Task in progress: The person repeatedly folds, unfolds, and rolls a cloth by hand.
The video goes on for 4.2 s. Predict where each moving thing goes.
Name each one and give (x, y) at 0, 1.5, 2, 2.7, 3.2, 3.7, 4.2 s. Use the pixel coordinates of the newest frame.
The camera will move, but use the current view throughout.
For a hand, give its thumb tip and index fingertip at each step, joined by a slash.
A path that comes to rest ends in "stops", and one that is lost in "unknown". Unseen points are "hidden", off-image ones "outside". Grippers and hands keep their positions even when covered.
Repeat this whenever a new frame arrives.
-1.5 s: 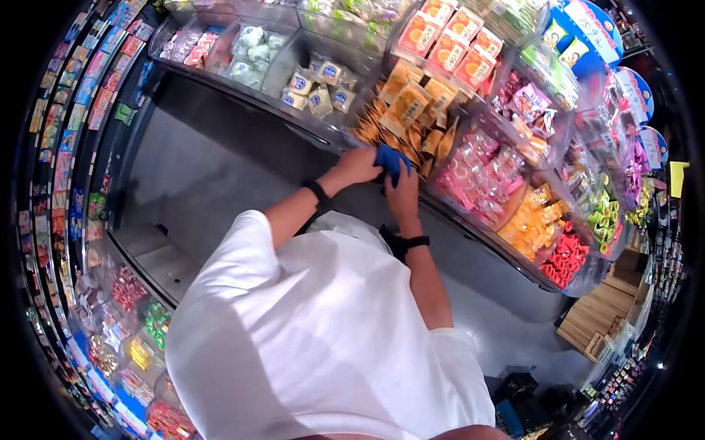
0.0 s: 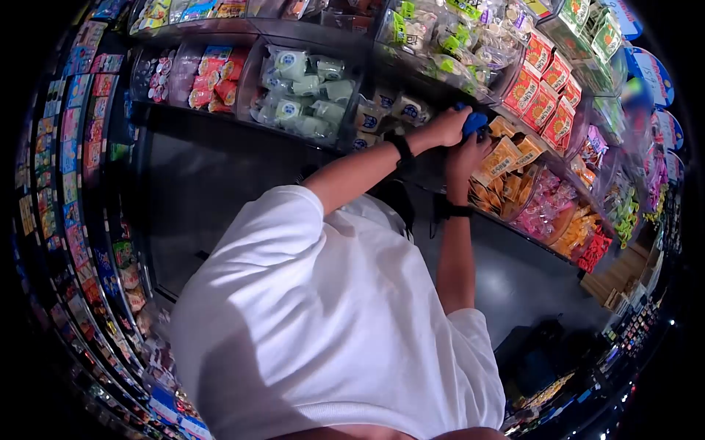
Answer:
blue cloth: (475, 122) (328, 101) (329, 83) (330, 26) (245, 14) (222, 4) outside
right hand: (455, 138)/(465, 133) (335, 129)/(348, 103) (341, 92)/(351, 69) (334, 31)/(334, 14) (244, 25)/(248, 6) (230, 0)/outside outside

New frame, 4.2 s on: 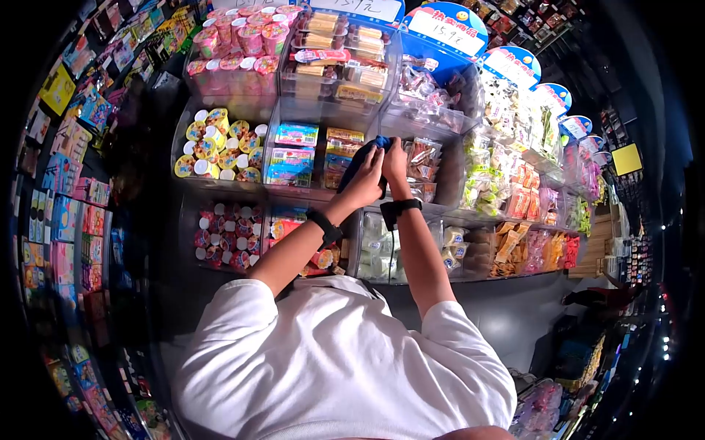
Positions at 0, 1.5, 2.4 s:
blue cloth: (367, 157) (356, 188) (359, 229)
left hand: (377, 184)/(381, 149) (362, 218)/(373, 193) (364, 237)/(366, 232)
right hand: (379, 148)/(391, 143) (374, 191)/(381, 180) (361, 231)/(370, 222)

